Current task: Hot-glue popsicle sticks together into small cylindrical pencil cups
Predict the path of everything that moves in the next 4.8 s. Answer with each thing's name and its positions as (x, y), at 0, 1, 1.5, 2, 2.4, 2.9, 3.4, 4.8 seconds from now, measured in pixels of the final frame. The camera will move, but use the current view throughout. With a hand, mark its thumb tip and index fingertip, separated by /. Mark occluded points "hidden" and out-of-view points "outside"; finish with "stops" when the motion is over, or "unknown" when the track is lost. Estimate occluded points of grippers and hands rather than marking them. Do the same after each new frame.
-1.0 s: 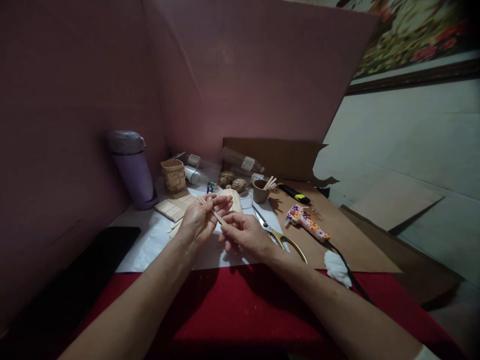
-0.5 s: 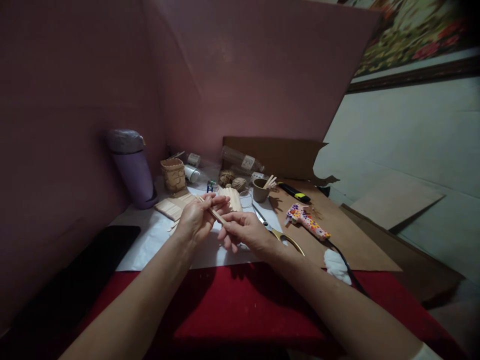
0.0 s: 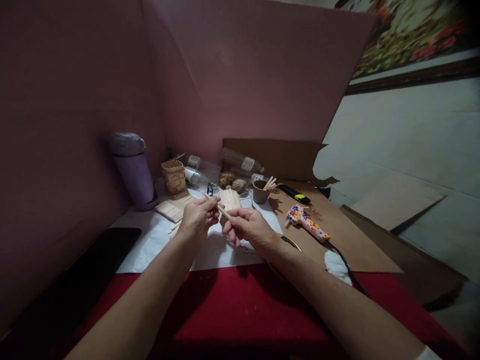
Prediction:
wooden popsicle stick: (218, 207) (218, 204) (218, 203) (218, 202) (218, 202) (218, 202) (219, 198) (220, 195)
left hand: (220, 198)/(222, 200) (220, 197)/(223, 198) (222, 197)/(223, 198) (224, 196)/(224, 199) (225, 195)/(224, 198) (225, 196)/(224, 199) (224, 193)/(223, 197) (230, 196)/(224, 199)
right hand: (223, 217)/(221, 220) (229, 209)/(225, 222) (229, 209)/(226, 219) (230, 210)/(226, 218) (229, 211)/(225, 217) (227, 211)/(224, 217) (228, 208)/(225, 214) (229, 208)/(232, 220)

